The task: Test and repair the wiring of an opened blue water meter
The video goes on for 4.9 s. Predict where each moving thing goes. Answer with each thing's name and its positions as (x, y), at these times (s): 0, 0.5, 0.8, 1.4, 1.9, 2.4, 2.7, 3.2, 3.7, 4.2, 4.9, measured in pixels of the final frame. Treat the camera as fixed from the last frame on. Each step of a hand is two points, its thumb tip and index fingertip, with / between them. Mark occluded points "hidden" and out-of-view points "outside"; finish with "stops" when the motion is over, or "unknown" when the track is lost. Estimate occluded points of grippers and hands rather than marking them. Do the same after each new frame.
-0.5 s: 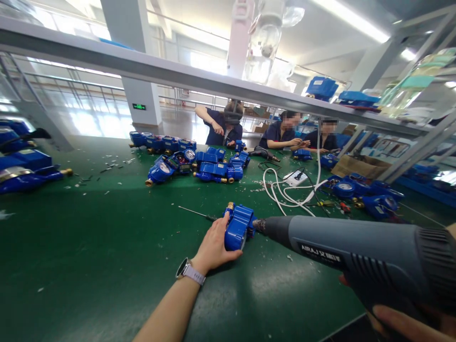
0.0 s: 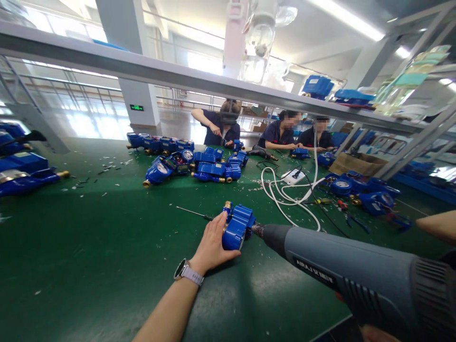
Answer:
blue water meter: (238, 227) (237, 227) (232, 232) (224, 239) (224, 238) (226, 238) (226, 237) (228, 237) (231, 234) (232, 240) (226, 247)
gray heat gun: hidden hidden (345, 247) (300, 222) stops
small blue battery holder with battery: hidden hidden hidden (239, 231) (239, 233) (242, 235) (244, 236) (245, 236) (247, 241) (248, 254) (234, 277)
left hand: (236, 252)/(228, 212) (234, 248)/(226, 213) (226, 251)/(220, 216) (217, 262)/(212, 224) (217, 265)/(219, 227) (219, 267)/(221, 228) (220, 268)/(222, 229) (226, 265)/(224, 226) (230, 253)/(227, 221) (225, 258)/(229, 228) (241, 295)/(234, 266)

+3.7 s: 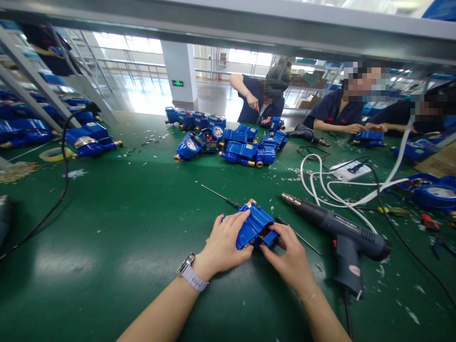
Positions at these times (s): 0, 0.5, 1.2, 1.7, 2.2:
blue water meter: (252, 226) (252, 234) (244, 239) (241, 238) (240, 239)
small blue battery holder with battery: (270, 238) (269, 254) (249, 273) (239, 269) (240, 267)
left hand: (248, 247)/(250, 212) (241, 251)/(251, 220) (254, 294)/(250, 262) (242, 273)/(243, 260) (243, 272)/(243, 257)
right hand: (264, 242)/(267, 228) (269, 255)/(270, 253) (261, 295)/(258, 273) (253, 263)/(255, 239) (255, 260)/(259, 241)

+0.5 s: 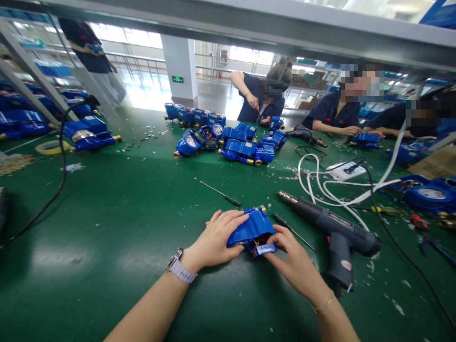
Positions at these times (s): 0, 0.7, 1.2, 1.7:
blue water meter: (250, 229) (242, 234) (239, 233) (239, 234)
small blue battery holder with battery: (266, 249) (246, 266) (236, 262) (238, 261)
left hand: (239, 245)/(249, 215) (250, 286)/(247, 256) (239, 266)/(240, 253) (241, 265)/(241, 251)
right hand: (266, 249)/(267, 247) (257, 287)/(255, 266) (250, 256)/(253, 233) (252, 254)/(257, 235)

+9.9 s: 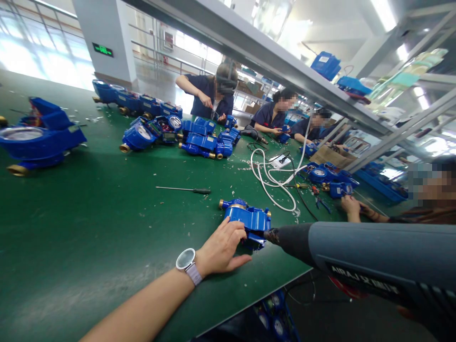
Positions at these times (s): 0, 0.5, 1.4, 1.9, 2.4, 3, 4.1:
blue water meter: (247, 220) (247, 220) (257, 222) (256, 218) (253, 216) (254, 220) (250, 222)
gray heat gun: hidden hidden (295, 202) (286, 200) stops
small blue battery holder with battery: (256, 239) (256, 239) (256, 239) (256, 239) (257, 228) (253, 241) (229, 246)
left hand: (250, 258)/(246, 240) (231, 227)/(215, 240) (256, 228)/(255, 204) (262, 227)/(252, 203) (254, 223)/(250, 200) (257, 231)/(254, 207) (246, 224)/(247, 206)

